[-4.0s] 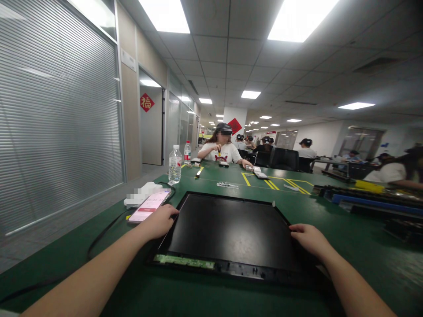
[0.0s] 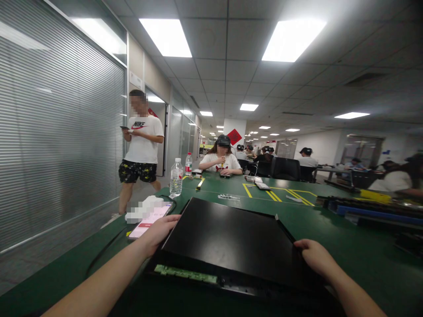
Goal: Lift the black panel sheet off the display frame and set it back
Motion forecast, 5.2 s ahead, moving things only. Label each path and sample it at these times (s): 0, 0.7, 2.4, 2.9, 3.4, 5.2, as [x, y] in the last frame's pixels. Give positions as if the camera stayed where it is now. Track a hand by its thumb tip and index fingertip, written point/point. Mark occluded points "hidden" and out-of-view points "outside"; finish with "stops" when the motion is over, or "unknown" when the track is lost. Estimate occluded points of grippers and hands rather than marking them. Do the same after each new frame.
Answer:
black panel sheet: [235, 238] [233, 240] [245, 229] [284, 228] [316, 227] [312, 223]
left hand: [187, 224]/[188, 217] [190, 229]/[185, 226] [184, 217]/[185, 217] [189, 228]/[179, 237] [191, 230]/[189, 232] [192, 236]/[192, 237]

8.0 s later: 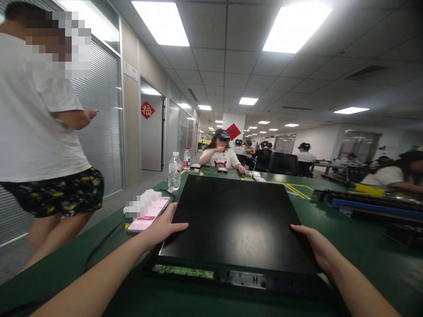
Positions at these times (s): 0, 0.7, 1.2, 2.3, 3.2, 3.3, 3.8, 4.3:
black panel sheet: [237, 218] [237, 223] [236, 223] [236, 224] [235, 225] stops
right hand: [289, 227]/[284, 228] [288, 228]/[286, 226] [288, 229]/[284, 225] [287, 229]/[283, 224] [286, 233]/[284, 217] [286, 232]/[283, 217] [286, 232]/[284, 217] [294, 223]/[294, 218]

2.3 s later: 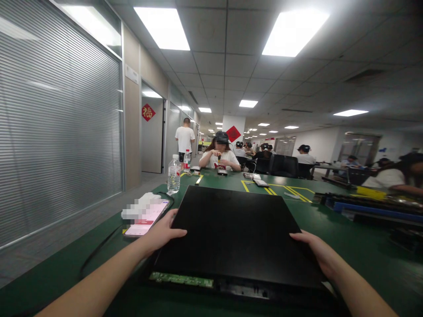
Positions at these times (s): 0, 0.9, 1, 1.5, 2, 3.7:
black panel sheet: [235, 230] [234, 232] [234, 232] [234, 231] [233, 234] [225, 231]
left hand: [188, 231]/[186, 212] [186, 234]/[184, 215] [186, 234]/[184, 215] [184, 233]/[183, 214] [185, 235]/[183, 216] [173, 219]/[179, 213]
right hand: [288, 236]/[284, 230] [288, 240]/[284, 223] [288, 239]/[284, 223] [288, 239]/[285, 223] [296, 229]/[296, 224] [297, 224]/[291, 226]

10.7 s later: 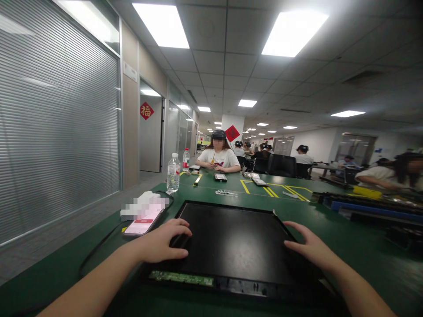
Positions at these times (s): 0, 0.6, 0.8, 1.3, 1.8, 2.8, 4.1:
left hand: [186, 255]/[192, 237] [185, 255]/[192, 239] [186, 255]/[193, 239] [185, 255]/[192, 238] [186, 241]/[190, 235] [174, 226]/[180, 206] [182, 222]/[186, 213]
right hand: [288, 240]/[284, 224] [305, 292]/[279, 234] [304, 290]/[279, 233] [305, 290]/[279, 236] [289, 244]/[285, 234] stops

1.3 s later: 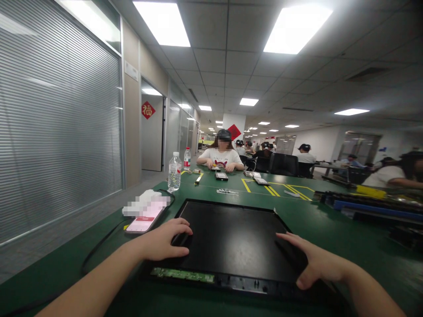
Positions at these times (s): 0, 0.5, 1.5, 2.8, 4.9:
black panel sheet: [232, 240] [232, 240] [231, 236] [233, 232] [245, 216]
left hand: [186, 253]/[193, 236] [187, 238]/[191, 233] [175, 224]/[181, 204] [183, 220]/[187, 211] [181, 207]/[185, 199]
right hand: [307, 289]/[281, 235] [290, 242]/[286, 232] [291, 245]/[286, 235] [291, 242]/[286, 235] [311, 221]/[304, 218]

